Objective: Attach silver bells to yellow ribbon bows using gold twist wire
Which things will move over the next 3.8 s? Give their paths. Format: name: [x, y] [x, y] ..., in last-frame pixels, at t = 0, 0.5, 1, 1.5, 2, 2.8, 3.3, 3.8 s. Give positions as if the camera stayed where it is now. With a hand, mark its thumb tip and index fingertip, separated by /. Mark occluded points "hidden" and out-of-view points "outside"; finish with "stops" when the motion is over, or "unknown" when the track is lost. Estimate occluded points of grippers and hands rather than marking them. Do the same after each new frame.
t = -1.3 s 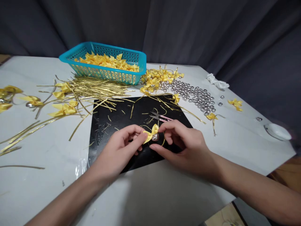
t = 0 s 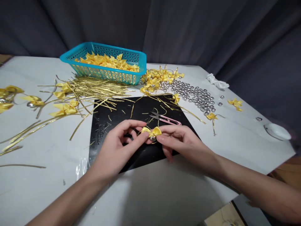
yellow ribbon bow with silver bell and gold wire: [152, 133] [153, 136] [152, 138] [152, 141] [152, 143] [154, 139] stops
left hand: [150, 132]/[146, 127] [150, 135]/[144, 138] [151, 135]/[147, 136] [151, 137]/[145, 140] [152, 138]/[144, 140] [155, 139]/[151, 143] [156, 139]/[150, 146] [154, 139]/[150, 145]
right hand: [154, 136]/[148, 141] [148, 144]/[151, 141] [148, 146]/[148, 141] [155, 134]/[158, 136] [155, 135]/[158, 139] [156, 133]/[158, 134] [157, 131]/[158, 134] [157, 131]/[160, 136]

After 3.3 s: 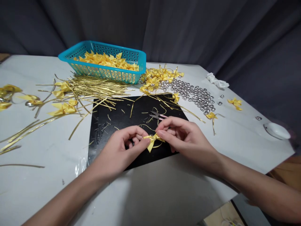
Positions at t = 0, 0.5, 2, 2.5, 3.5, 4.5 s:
yellow ribbon bow with silver bell and gold wire: [153, 139] [153, 140] [154, 132] [153, 146] [153, 128] [150, 134]
left hand: [155, 139]/[149, 145] [154, 139]/[149, 145] [154, 149]/[156, 146] [140, 124]/[137, 128] [160, 138]/[150, 127] [156, 144]/[146, 134]
right hand: [156, 131]/[157, 134] [156, 130]/[159, 135] [153, 130]/[153, 134] [155, 156]/[150, 143] [155, 121]/[153, 129] [151, 143]/[150, 129]

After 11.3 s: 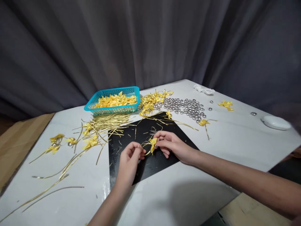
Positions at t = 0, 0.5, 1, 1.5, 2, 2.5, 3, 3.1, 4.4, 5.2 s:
yellow ribbon bow with silver bell and gold wire: [152, 144] [152, 145] [152, 151] [148, 150] [151, 151] stops
left hand: [144, 145]/[142, 150] [151, 146]/[150, 148] [149, 145]/[147, 147] [150, 149]/[146, 147] [152, 149]/[149, 154] [150, 147]/[148, 150] [153, 148]/[150, 151] [152, 148]/[150, 151] [149, 152]/[151, 152] [150, 149]/[151, 151]
right hand: [155, 143]/[155, 141] [153, 143]/[154, 142] [152, 148]/[153, 146] [154, 155]/[151, 155] [158, 154]/[152, 155] [153, 148]/[156, 152] [149, 150]/[153, 151] [149, 150]/[153, 151] [150, 149]/[154, 150] [151, 148]/[155, 151]

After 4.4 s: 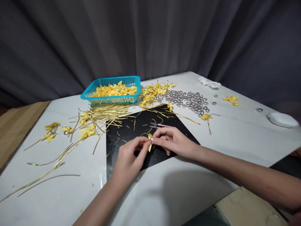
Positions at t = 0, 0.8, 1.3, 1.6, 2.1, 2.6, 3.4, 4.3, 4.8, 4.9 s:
pink thread snips: [161, 126] [161, 126] [161, 126] [161, 126] [161, 126] [162, 126] [166, 119] [164, 138] [163, 140] [163, 141]
left hand: [148, 144]/[150, 144] [150, 141]/[150, 143] [148, 142]/[148, 143] [149, 144]/[149, 139] [150, 137]/[153, 145] [152, 140]/[151, 146] [154, 143]/[152, 141] [152, 145]/[152, 138] stops
right hand: [149, 141]/[153, 142] [151, 140]/[154, 143] [151, 140]/[155, 143] [153, 137]/[152, 129] [155, 142]/[153, 140] [161, 129]/[160, 122] [169, 122]/[169, 127] [165, 141]/[173, 146] [163, 142]/[175, 147] [163, 143]/[175, 147]

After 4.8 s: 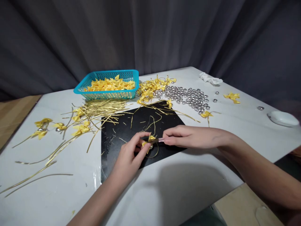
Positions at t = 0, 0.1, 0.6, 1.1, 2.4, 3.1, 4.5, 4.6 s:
left hand: [150, 144]/[151, 137] [150, 144]/[151, 137] [150, 143]/[151, 137] [151, 144]/[152, 138] [150, 143]/[147, 131] stops

